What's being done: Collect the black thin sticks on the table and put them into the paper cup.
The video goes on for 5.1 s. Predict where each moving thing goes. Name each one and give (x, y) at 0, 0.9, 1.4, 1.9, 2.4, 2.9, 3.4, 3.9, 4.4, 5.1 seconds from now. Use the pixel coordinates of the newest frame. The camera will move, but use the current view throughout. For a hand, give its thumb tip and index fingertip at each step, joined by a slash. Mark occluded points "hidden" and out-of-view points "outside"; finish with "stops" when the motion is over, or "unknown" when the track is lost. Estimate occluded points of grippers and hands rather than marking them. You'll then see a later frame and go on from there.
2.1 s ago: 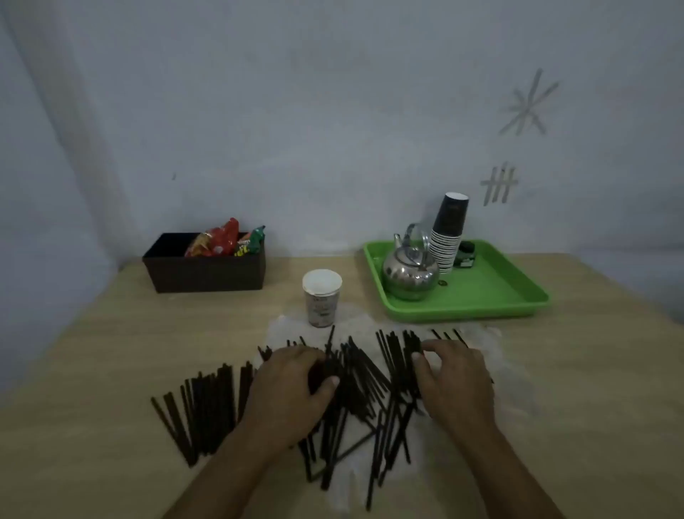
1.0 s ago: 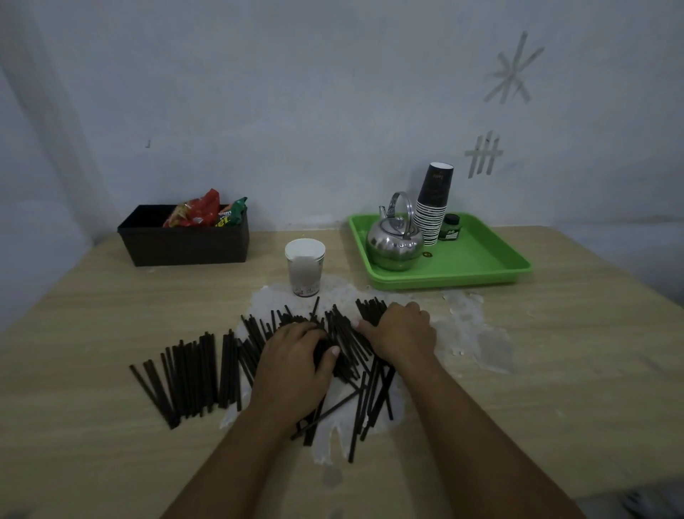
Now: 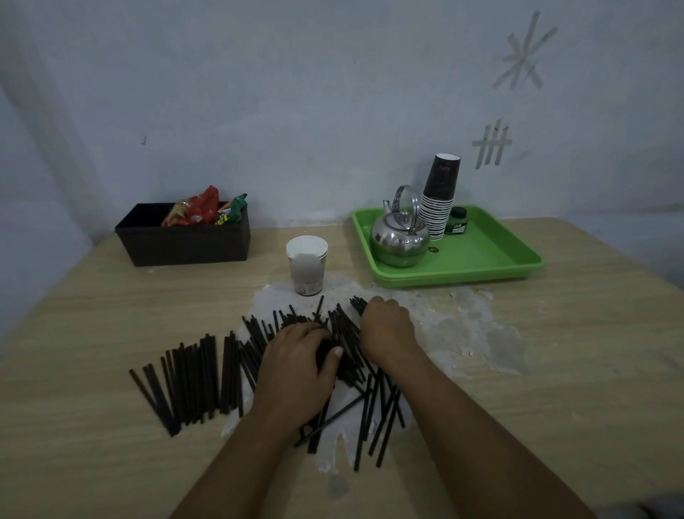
bunch of thin black sticks: (366, 312) (425, 291) (373, 236) (328, 231) (320, 242) stops
bunch of thin black sticks: hidden (380, 408) (380, 408) (380, 408) (380, 408) (380, 408) (365, 397) (346, 401) (380, 377) (381, 359)
left hand: (337, 348)/(330, 336) (328, 327)/(328, 320) (313, 283)/(296, 245) (304, 275)/(294, 250) (305, 274)/(292, 248) (317, 358)/(309, 338) (280, 361)/(289, 348) (280, 365)/(287, 357) (302, 374)/(307, 357) (329, 354)/(325, 322)
right hand: (371, 326)/(376, 309) (406, 283)/(406, 287) (371, 206)/(360, 226) (328, 205)/(306, 222) (325, 218)/(340, 219) (389, 328)/(405, 336) (327, 387)/(383, 375) (310, 392)/(369, 336) (339, 389)/(377, 365) (385, 375)/(387, 361)

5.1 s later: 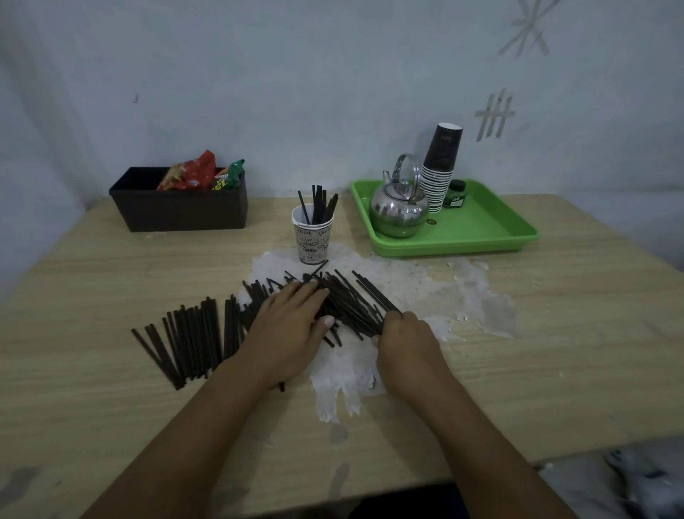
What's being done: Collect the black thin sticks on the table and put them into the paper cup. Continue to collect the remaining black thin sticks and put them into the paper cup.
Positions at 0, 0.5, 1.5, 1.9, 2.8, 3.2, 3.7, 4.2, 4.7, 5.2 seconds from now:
bunch of thin black sticks: (379, 323) (386, 312) (412, 257) (404, 271) (396, 281) (394, 278) (389, 221) (335, 194) (319, 211) hidden
left hand: (330, 315)/(326, 286) (326, 317)/(323, 289) (326, 316)/(322, 294) (326, 318)/(321, 296) (327, 318)/(321, 291) (323, 294)/(322, 275) (295, 236)/(296, 215) (287, 235)/(298, 209) (288, 238)/(305, 209) (296, 288)/(298, 280)
right hand: (384, 336)/(385, 323) (405, 326)/(398, 322) (386, 244)/(386, 252) (383, 255)/(382, 272) (367, 263)/(379, 256) (365, 259)/(376, 259) (396, 175)/(378, 197) (357, 149)/(324, 166) (313, 185)/(342, 181) (370, 272)/(386, 283)

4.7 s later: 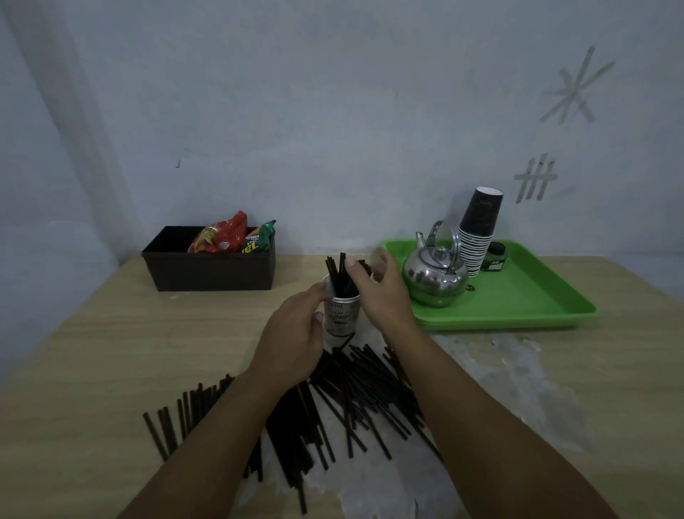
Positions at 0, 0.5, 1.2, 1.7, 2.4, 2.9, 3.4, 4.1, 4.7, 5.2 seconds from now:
bunch of thin black sticks: (379, 380) (390, 386) (355, 382) (373, 368) (446, 342) (454, 329) (395, 265) (361, 275) hidden hidden
bunch of thin black sticks: hidden hidden hidden hidden (367, 394) (367, 394) (367, 394) (367, 394) (362, 386) (345, 376)
left hand: (318, 316)/(337, 285) (325, 376)/(327, 365) (308, 398)/(319, 377) (310, 395)/(323, 374) (353, 408)/(345, 383) (340, 365)/(338, 343) (318, 320)/(327, 285) (316, 324)/(327, 287) (291, 387)/(295, 368) (296, 396)/(301, 378)
right hand: (347, 258)/(377, 250) (407, 356)/(424, 366) (349, 390)/(372, 373) (370, 371)/(376, 373) (419, 324)/(415, 338) (435, 297)/(423, 318) (414, 225)/(394, 247) (340, 262)/(371, 252) (383, 359)/(419, 361) (317, 388)/(369, 371)

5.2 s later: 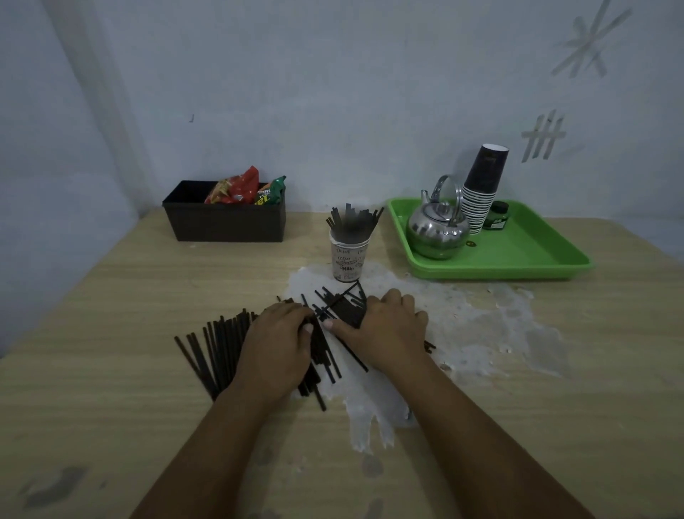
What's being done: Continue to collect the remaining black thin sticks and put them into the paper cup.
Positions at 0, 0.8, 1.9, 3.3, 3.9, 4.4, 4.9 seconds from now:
bunch of thin black sticks: (351, 312) (352, 314) (404, 262) (413, 280) (410, 279) (417, 250) (397, 200)
left hand: (308, 324)/(312, 311) (306, 322)/(313, 313) (303, 319)/(310, 304) (324, 315)/(323, 295) (331, 295)/(327, 276) (326, 258)/(335, 232) (324, 262)/(337, 241)
right hand: (325, 318)/(373, 310) (361, 323)/(366, 316) (377, 260)/(381, 261) (387, 268)/(395, 273) (381, 271)/(392, 264) (404, 228)/(402, 248) (403, 175)/(387, 191)

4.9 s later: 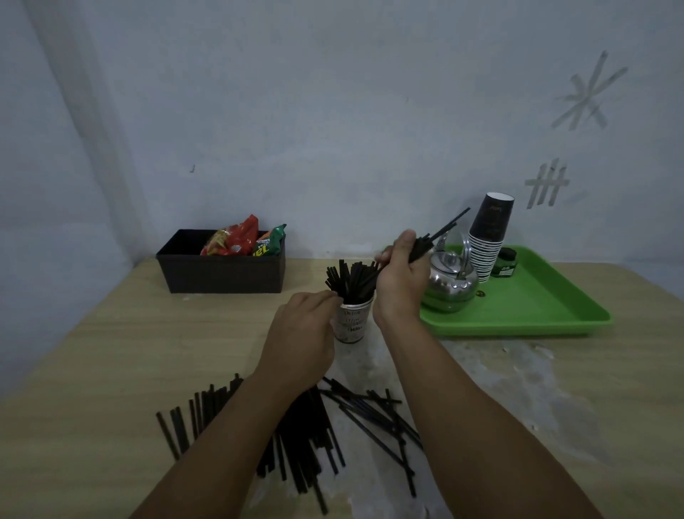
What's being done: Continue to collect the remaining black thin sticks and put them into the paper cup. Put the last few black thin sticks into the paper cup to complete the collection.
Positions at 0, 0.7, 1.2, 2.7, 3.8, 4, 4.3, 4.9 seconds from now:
bunch of thin black sticks: (404, 259) (370, 280) hidden hidden hidden hidden hidden hidden
small bunch of thin black sticks: (374, 417) (374, 417) (374, 417) (356, 395) (366, 396) (366, 356) (416, 320) (413, 345)
left hand: (325, 324)/(339, 300) (322, 322)/(340, 299) (323, 323)/(338, 298) (299, 412)/(301, 390) (300, 412)/(309, 391) (305, 406)/(315, 387) (317, 372)/(324, 351) (325, 328)/(339, 293)
right hand: (409, 232)/(392, 248) (348, 276)/(363, 267) (379, 267)/(404, 264) (346, 405)/(369, 404) (382, 408)/(370, 394) (375, 370)/(371, 362) (397, 316)/(395, 319) (397, 328)/(396, 333)

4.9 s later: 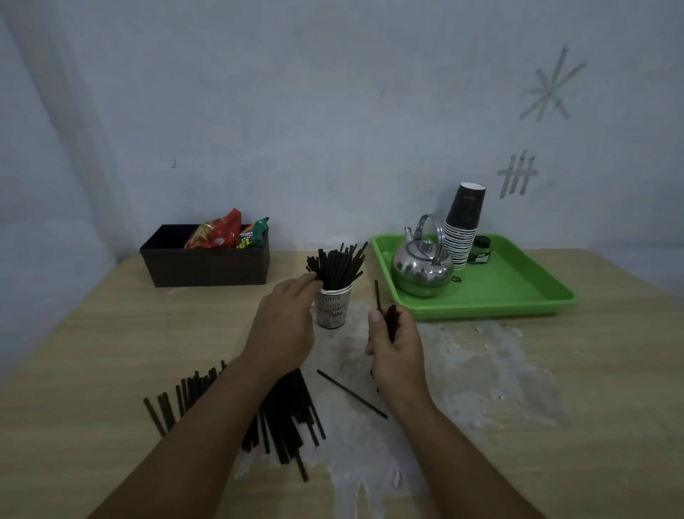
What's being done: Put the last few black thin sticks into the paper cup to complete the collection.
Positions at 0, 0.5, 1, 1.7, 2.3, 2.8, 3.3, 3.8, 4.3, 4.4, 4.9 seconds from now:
small bunch of thin black sticks: (389, 325) (392, 313) (387, 270) (354, 263) hidden hidden hidden hidden hidden hidden hidden
bunch of thin black sticks: (291, 412) (291, 412) (291, 412) (291, 412) (291, 412) (291, 412) (269, 416) (269, 402) (313, 337) (325, 330) (354, 346)
left hand: (306, 313)/(319, 280) (323, 319)/(331, 288) (310, 322)/(322, 288) (308, 319)/(321, 287) (307, 322)/(311, 293) (222, 392)/(231, 387) (224, 412)/(234, 401) (236, 408)/(245, 407) (252, 392)/(264, 377) (266, 385)/(278, 370) (309, 374)/(312, 354)
right hand: (373, 310)/(372, 314) (376, 291)/(370, 305) (413, 234)/(389, 253) (334, 252)/(381, 224) (357, 254)/(361, 241) (336, 378)/(340, 384) (253, 395)/(295, 371) (274, 391)/(287, 387) (313, 328)/(308, 323) (322, 314)/(317, 312) (337, 330)/(336, 344)

